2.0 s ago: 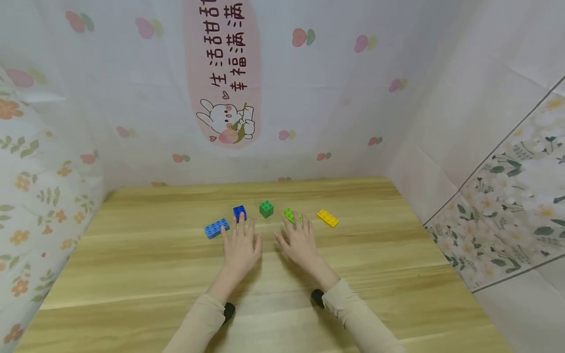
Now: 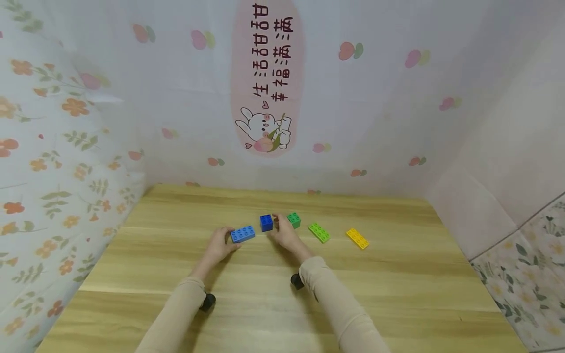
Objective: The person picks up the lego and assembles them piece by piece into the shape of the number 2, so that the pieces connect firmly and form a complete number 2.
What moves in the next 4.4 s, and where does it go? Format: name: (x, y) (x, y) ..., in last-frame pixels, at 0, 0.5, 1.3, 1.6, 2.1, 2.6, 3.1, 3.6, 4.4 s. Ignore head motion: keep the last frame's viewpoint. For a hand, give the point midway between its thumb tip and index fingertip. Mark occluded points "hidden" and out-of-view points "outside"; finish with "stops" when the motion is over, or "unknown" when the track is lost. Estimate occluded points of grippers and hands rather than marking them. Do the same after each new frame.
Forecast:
light blue long lego brick: (243, 234) (241, 235) (244, 237) (248, 234) (264, 229) (281, 233) (292, 237) stops
dark blue square lego brick: (267, 223) (266, 224) (268, 224) (277, 221) (295, 220) (308, 222) (314, 223) (314, 224) (303, 226)
left hand: (239, 239) (238, 240) (240, 242) (243, 239) (259, 233) (276, 235) (288, 240) stops
right hand: (273, 224) (269, 223) (272, 226) (280, 222) (299, 221) (311, 223) (318, 224) (317, 226) (306, 228)

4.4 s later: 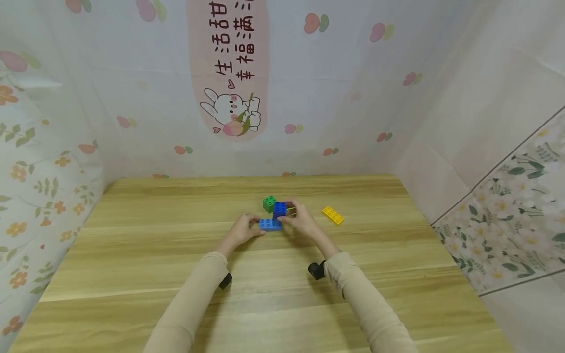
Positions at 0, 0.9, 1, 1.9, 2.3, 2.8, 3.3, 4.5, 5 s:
dark blue square lego brick: (279, 210) (269, 213) (268, 214) (267, 216) stops
right hand: (283, 211) (272, 215) (271, 215) (270, 217) (269, 218) (270, 218) (270, 219) (293, 219) (303, 215)

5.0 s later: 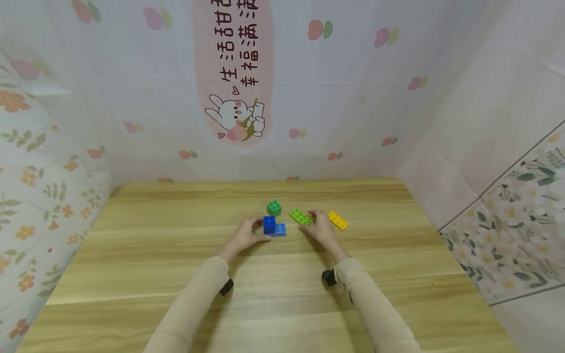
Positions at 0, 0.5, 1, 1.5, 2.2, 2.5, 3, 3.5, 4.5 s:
lime green flat lego plate: (300, 217) (301, 217) (300, 217) (299, 214) (291, 210) (288, 211) (284, 211) (280, 212) (275, 218)
right hand: (307, 220) (305, 219) (304, 220) (303, 217) (295, 213) (293, 214) (289, 214) (285, 216) (280, 221)

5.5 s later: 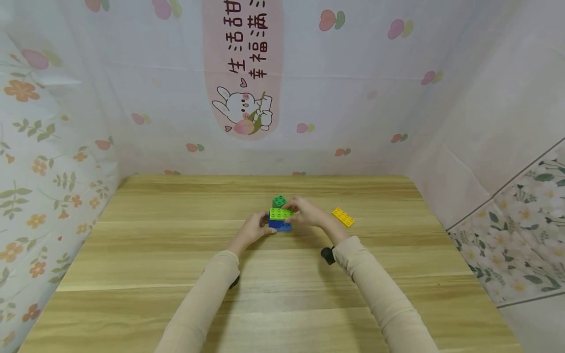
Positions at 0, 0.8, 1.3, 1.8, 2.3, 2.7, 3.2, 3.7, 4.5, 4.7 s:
green square lego brick: (279, 202) (279, 202) (279, 202) (279, 202) (279, 202) (279, 202) (279, 202) (279, 204) (293, 203) (295, 203)
right hand: (286, 216) (286, 216) (287, 217) (287, 218) (289, 215) (297, 207) (290, 205) (285, 205) (297, 206) (300, 206)

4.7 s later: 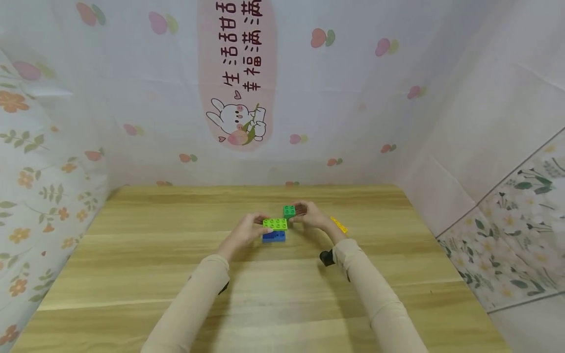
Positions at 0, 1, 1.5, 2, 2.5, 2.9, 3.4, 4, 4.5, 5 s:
right hand: (293, 214) (301, 213) (299, 213) (293, 212) (287, 213) (285, 216) (285, 218) stops

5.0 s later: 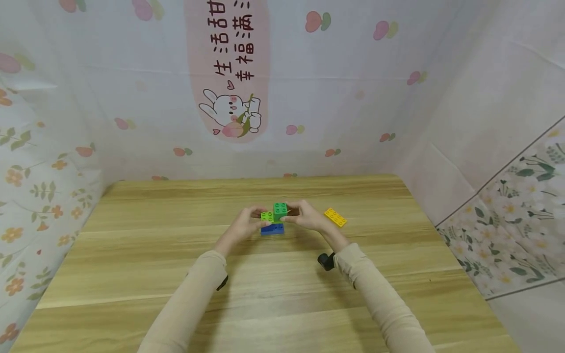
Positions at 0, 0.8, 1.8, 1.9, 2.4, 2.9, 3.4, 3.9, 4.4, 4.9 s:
right hand: (281, 214) (281, 216) (280, 217) (280, 216) (287, 218) (306, 215) (332, 214) (339, 215) (343, 219) (343, 221)

